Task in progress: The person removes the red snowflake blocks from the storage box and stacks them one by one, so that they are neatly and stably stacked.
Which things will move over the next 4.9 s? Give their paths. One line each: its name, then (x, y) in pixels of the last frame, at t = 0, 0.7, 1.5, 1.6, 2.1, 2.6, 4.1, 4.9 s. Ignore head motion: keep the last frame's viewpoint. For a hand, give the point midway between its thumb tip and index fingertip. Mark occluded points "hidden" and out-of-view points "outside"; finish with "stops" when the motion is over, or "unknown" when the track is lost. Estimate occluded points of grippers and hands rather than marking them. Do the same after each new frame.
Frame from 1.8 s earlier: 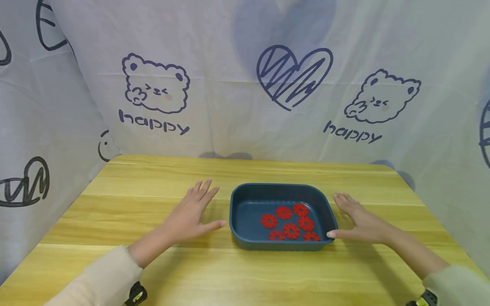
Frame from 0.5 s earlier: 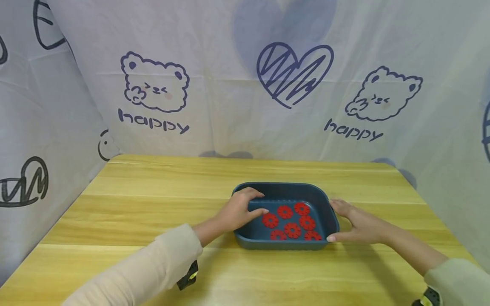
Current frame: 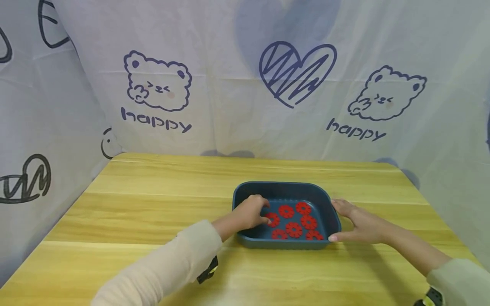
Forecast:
red snowflake block: (273, 220) (273, 221) (273, 218) (273, 217) (273, 214) (265, 212) (207, 215) (201, 221)
left hand: (268, 212) (266, 218) (265, 217) (265, 215) (267, 209) (259, 209) (205, 214) (198, 220)

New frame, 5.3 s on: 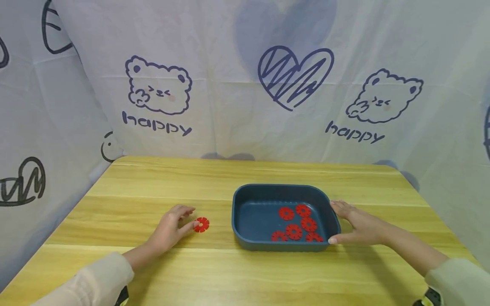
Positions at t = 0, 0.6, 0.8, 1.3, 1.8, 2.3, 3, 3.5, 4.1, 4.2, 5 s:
left hand: (198, 213) (218, 193) (228, 189) (248, 190) (269, 191) (281, 193) (277, 209) (278, 211) (275, 212) (276, 209) (274, 204)

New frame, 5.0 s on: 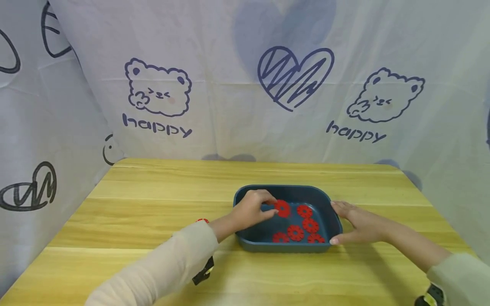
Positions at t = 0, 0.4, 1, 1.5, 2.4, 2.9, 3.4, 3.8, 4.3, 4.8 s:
red snowflake block: (282, 208) (269, 207) (248, 208) (225, 210) (200, 226) stops
left hand: (275, 205) (262, 206) (242, 206) (219, 209) (196, 224) stops

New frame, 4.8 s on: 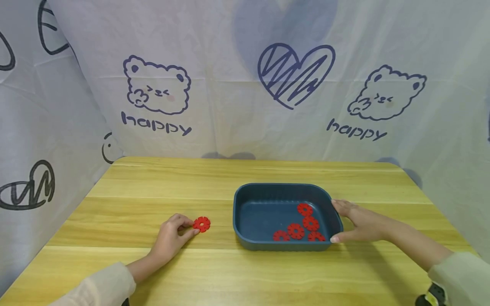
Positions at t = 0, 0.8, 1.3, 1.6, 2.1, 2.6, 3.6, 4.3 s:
left hand: (197, 225) (205, 196) (234, 193) (257, 204) (280, 213) (283, 230) (277, 231) (275, 228)

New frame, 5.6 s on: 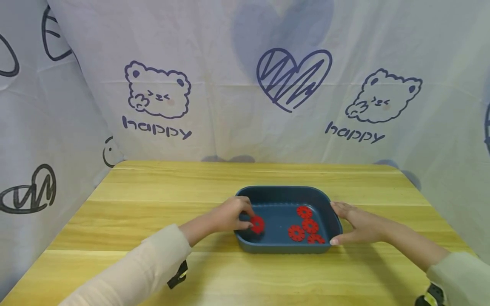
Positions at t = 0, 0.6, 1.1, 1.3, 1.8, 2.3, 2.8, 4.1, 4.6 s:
red snowflake block: (256, 224) (241, 209) (213, 211) (205, 218) (201, 226) stops
left hand: (252, 218) (235, 208) (207, 212) (201, 218) (196, 225) (196, 226) (198, 227) (206, 206) (240, 201)

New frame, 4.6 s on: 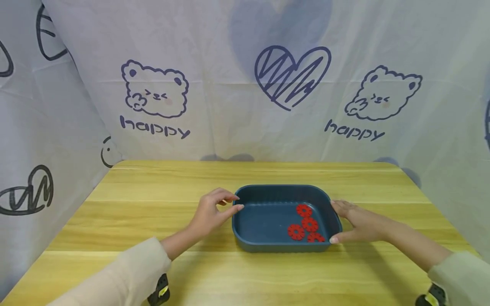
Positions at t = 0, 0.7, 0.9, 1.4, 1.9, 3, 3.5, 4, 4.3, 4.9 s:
red snowflake block: (296, 232) (296, 232) (296, 232) (296, 232) (296, 232) (284, 229) (279, 227) (269, 223) (265, 223) (253, 217)
left hand: (239, 201) (283, 213) (290, 214) (289, 224) (287, 227) (277, 222) (272, 220) (263, 217) (258, 217) (246, 214)

